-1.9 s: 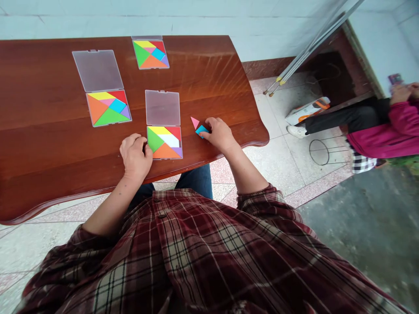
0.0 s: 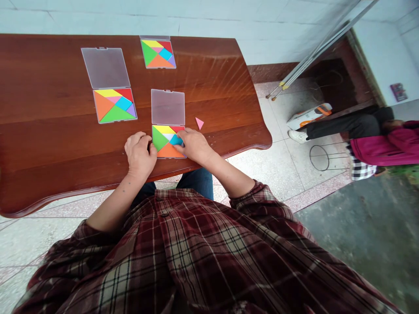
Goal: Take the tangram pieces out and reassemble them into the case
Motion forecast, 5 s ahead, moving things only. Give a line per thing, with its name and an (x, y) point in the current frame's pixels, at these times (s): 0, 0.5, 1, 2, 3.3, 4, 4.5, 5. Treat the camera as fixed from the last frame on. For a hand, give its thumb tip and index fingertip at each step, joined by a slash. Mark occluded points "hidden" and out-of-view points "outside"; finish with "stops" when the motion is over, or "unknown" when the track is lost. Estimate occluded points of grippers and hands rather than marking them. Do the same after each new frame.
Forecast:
right hand: (176, 144)/(179, 139) (174, 142)/(178, 141) (171, 143)/(174, 140) (190, 145)/(188, 134) (180, 145)/(177, 139) (177, 144)/(178, 139) (178, 143)/(179, 140) (184, 134)/(181, 135)

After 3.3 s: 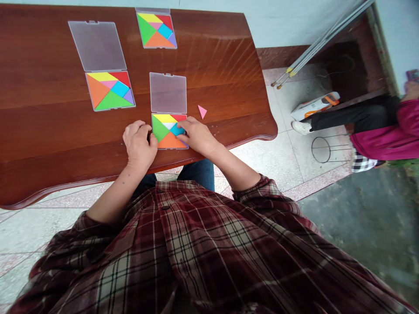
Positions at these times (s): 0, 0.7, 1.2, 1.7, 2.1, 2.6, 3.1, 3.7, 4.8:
blue square tangram piece: (177, 130) (176, 129) (175, 129) (179, 127) (182, 123) (180, 126) (177, 126) (176, 123) (174, 128)
right hand: (181, 135)/(178, 129) (178, 135)/(178, 129) (179, 133)/(180, 130) (185, 124)/(182, 125) (189, 124)/(183, 122) (185, 124)/(183, 124) (185, 123)/(180, 125) (175, 129)/(177, 120) (179, 129)/(177, 126)

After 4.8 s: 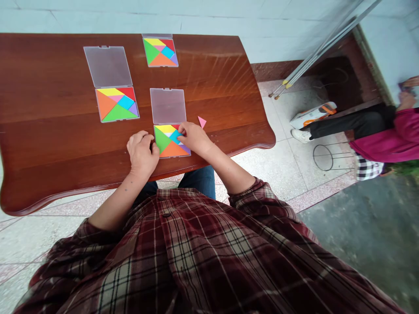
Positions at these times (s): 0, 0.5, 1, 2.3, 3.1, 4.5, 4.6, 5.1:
blue square tangram piece: (176, 137) (179, 135) (179, 138) (177, 138) (189, 122) (200, 135) (201, 134) (213, 133)
left hand: (154, 145)/(156, 142) (154, 145)/(156, 142) (154, 145)/(156, 141) (154, 145)/(156, 141) (153, 145)/(156, 141) (158, 126)/(159, 125) (157, 127)/(158, 125) (159, 128)/(161, 127)
right hand: (181, 138)/(178, 135) (182, 133)/(181, 133) (181, 134)/(179, 134) (184, 138)/(175, 134) (191, 124)/(189, 121) (199, 133)/(198, 129) (200, 132)/(198, 128) (213, 133)/(211, 127)

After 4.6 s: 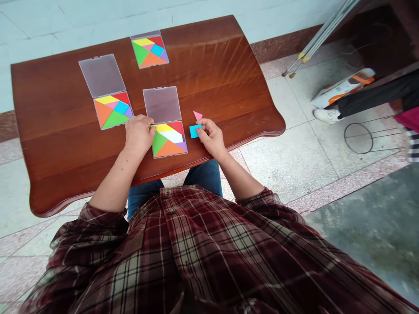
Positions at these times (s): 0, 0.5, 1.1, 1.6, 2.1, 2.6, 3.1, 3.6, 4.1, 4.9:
blue square tangram piece: (195, 131) (210, 127) stops
red triangle tangram piece: (177, 126) (177, 126) (177, 126) (177, 126) (174, 124) (172, 119) (142, 127) (149, 128) stops
right hand: (195, 129)/(195, 124) (212, 127)/(209, 121) (179, 134)/(180, 127) (185, 129)/(184, 124) (183, 125)/(183, 123) (179, 124)/(176, 121) (168, 130)/(164, 126) (170, 130)/(167, 125) (169, 128)/(167, 126) (174, 135)/(171, 131)

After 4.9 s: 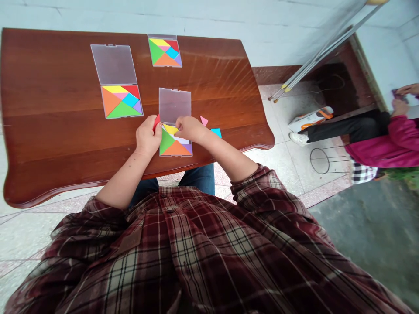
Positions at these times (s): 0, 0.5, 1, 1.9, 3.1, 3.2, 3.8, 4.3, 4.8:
yellow parallelogram tangram piece: (171, 130) (181, 131) (181, 133) (181, 135) (177, 136) (177, 136) (175, 129) (173, 127) (173, 125)
left hand: (162, 123)/(160, 122) (164, 123)/(160, 120) (165, 123)/(161, 120) (164, 122)/(160, 119) (163, 123)/(159, 121) (163, 123)/(159, 121) (159, 123)/(158, 121) (153, 122)/(155, 119) (153, 121)/(156, 121)

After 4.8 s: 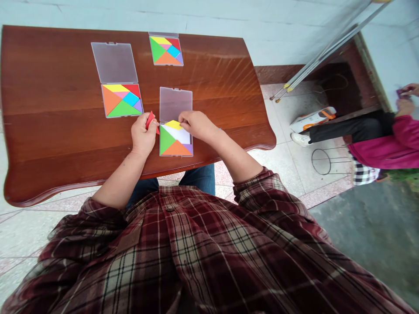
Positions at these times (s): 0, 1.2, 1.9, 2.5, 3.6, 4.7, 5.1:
purple triangle tangram piece: (190, 148) (190, 148) (190, 148) (189, 147) (187, 130) (188, 142) (189, 149)
right hand: (184, 124)/(179, 126) (179, 131)/(178, 130) (180, 128)/(177, 128) (191, 149)/(185, 143) (188, 128)/(186, 128) (192, 140)/(193, 140) (192, 147)/(194, 147)

